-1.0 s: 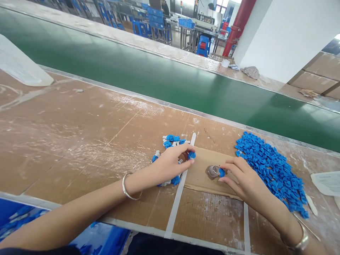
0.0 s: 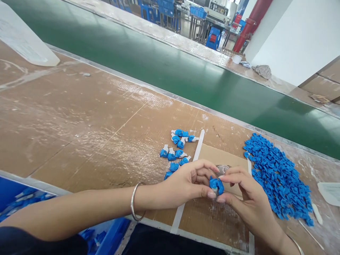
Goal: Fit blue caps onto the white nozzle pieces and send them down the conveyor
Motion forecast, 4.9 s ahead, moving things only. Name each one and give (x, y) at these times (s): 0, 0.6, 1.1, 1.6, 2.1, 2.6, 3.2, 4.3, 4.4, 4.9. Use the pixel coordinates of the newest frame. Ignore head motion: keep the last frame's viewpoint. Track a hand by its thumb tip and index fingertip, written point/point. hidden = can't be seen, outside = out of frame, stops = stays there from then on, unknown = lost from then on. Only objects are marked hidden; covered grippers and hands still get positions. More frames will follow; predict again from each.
blue and white nozzle piece: (214, 186) (211, 182) (158, 166) (115, 153) stops
blue and white nozzle piece: hidden hidden hidden (188, 176) (195, 170) (202, 177) (216, 191) (150, 136) (145, 132) (145, 132)
small blue cap: hidden hidden hidden hidden (254, 194) (228, 170) (224, 191) hidden hidden hidden
left hand: (218, 199)/(218, 176) (216, 191)/(217, 175) (162, 127)/(157, 134) (180, 174)/(185, 178) (192, 174)/(189, 175) unknown
right hand: (218, 193)/(219, 183) (258, 197)/(253, 181) (262, 209)/(252, 199) (260, 210)/(254, 199) (255, 198)/(252, 186) (229, 176)/(226, 165) (226, 199)/(229, 181) (254, 169)/(249, 171) (255, 172)/(251, 172) (257, 171)/(254, 172)

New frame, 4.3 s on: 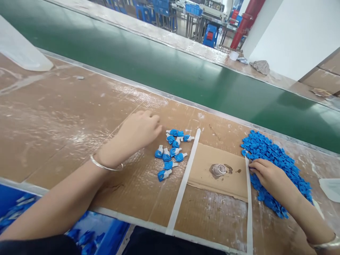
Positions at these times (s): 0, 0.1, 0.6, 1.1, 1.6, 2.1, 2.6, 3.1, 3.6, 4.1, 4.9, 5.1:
blue and white nozzle piece: hidden hidden hidden hidden (206, 183) (203, 188) (159, 159) (124, 137) stops
blue and white nozzle piece: (188, 138) (188, 138) (188, 138) (188, 138) (188, 138) (188, 138) (188, 138) (188, 138) (193, 149) (193, 173) (202, 186) (200, 189)
small blue cap: hidden hidden (252, 166) (229, 171) (223, 183) (205, 186) hidden hidden hidden hidden hidden hidden
small blue cap: hidden hidden hidden hidden hidden hidden hidden hidden hidden (250, 156) (217, 186) (212, 188)
right hand: (252, 167)/(247, 169) (253, 170)/(249, 170) (254, 169)/(252, 170) (232, 176)/(229, 166) (226, 190)/(231, 179) (212, 200)/(205, 191) (249, 154)/(243, 153) (242, 152)/(244, 153) (251, 158)/(240, 155) (249, 158)/(244, 154) (219, 195)/(221, 175) (214, 196)/(213, 183)

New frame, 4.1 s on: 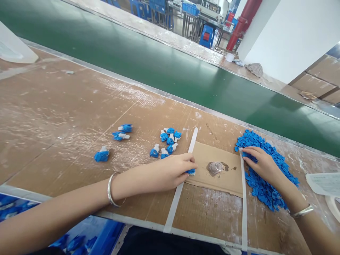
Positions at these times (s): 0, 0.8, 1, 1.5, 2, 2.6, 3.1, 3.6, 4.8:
blue and white nozzle piece: (191, 171) (201, 182) (199, 184) (202, 198) (161, 161) (131, 133) stops
blue and white nozzle piece: hidden hidden hidden hidden hidden (177, 136) (196, 159) (200, 179) hidden
small blue cap: (245, 154) (215, 183) (210, 185) hidden hidden hidden hidden hidden hidden
small blue cap: hidden hidden hidden hidden hidden hidden (218, 167) (216, 182) hidden
left hand: (186, 172)/(197, 174) (203, 188)/(206, 169) (204, 190)/(205, 172) (205, 202)/(200, 188) (154, 130)/(150, 138) (177, 140)/(178, 137) (198, 166)/(201, 157) (208, 189)/(199, 169) (144, 120)/(145, 123)
right hand: (244, 156)/(239, 153) (217, 191)/(219, 172) (212, 192)/(211, 180) (210, 226)/(203, 202) (248, 176)/(243, 173) (250, 179)/(246, 177) (222, 173)/(217, 162) (218, 189)/(220, 173) (260, 207)/(249, 198)

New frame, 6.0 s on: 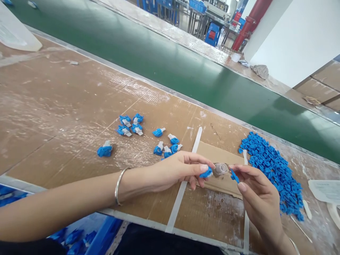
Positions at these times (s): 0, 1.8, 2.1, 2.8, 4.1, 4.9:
blue and white nozzle piece: (206, 172) (160, 115) hidden hidden (145, 121) (145, 121)
blue and white nozzle piece: (158, 132) (158, 132) (158, 132) (161, 132) (209, 175) (204, 183)
small blue cap: hidden (253, 186) (252, 186) (252, 188) (229, 183) (208, 182)
left hand: (213, 170)/(215, 170) (159, 117)/(159, 122) (162, 123)/(164, 128) (164, 136)/(171, 133) (214, 188)/(212, 166) (210, 191)/(211, 172)
right hand: (237, 182)/(239, 169) (259, 190)/(254, 183) (259, 189)/(251, 182) (267, 196)/(250, 186) (228, 193)/(226, 176) (199, 219)/(210, 180)

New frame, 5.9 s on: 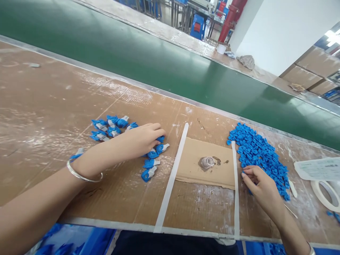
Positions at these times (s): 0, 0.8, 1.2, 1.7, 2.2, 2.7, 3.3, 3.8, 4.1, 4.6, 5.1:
blue and white nozzle piece: (164, 140) (176, 143) (185, 160) (188, 171) (189, 177) (184, 181) (163, 123) (129, 122) stops
blue and white nozzle piece: (161, 148) (161, 148) (161, 148) (161, 148) (161, 148) (161, 148) (161, 148) (161, 148) (167, 149) (178, 161) (176, 156)
small blue cap: hidden hidden (241, 174) (210, 162) (201, 179) (191, 179) hidden hidden hidden hidden hidden
small blue cap: hidden hidden hidden hidden hidden hidden hidden hidden (246, 171) (229, 168) (209, 162)
right hand: (244, 174)/(243, 176) (248, 180)/(242, 175) (242, 178)/(239, 165) (213, 168)/(210, 151) (203, 188)/(208, 167) (198, 193)/(190, 182) (246, 167)/(242, 164) (246, 173)/(240, 169) (247, 177)/(244, 172) (231, 172)/(230, 162) (211, 167)/(208, 157)

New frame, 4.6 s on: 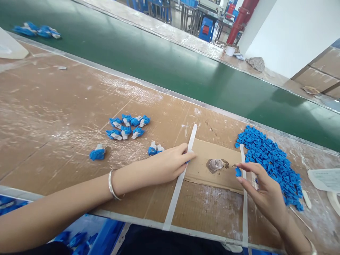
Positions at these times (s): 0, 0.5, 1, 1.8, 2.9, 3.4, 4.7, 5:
blue and white nozzle piece: (187, 161) (185, 156) (194, 169) (191, 182) (133, 111) stops
blue and white nozzle piece: (152, 149) (152, 149) (152, 149) (152, 149) (152, 149) (150, 144) (192, 164) (195, 170)
small blue cap: (238, 171) (217, 164) (227, 166) (200, 184) hidden hidden hidden hidden
small blue cap: hidden hidden hidden hidden (248, 163) hidden (216, 168) (203, 173)
left hand: (185, 163)/(194, 160) (183, 158)/(191, 156) (201, 168)/(202, 171) (200, 194)/(206, 162) (161, 136)/(151, 140) (146, 143)/(149, 143) (201, 163)/(193, 159) (200, 175)/(191, 166)
right hand: (240, 176)/(238, 165) (219, 169)/(216, 159) (233, 171)/(231, 159) (203, 191)/(196, 180) (249, 164)/(245, 163) (252, 170)/(245, 167) (218, 175)/(219, 160) (203, 183)/(205, 168)

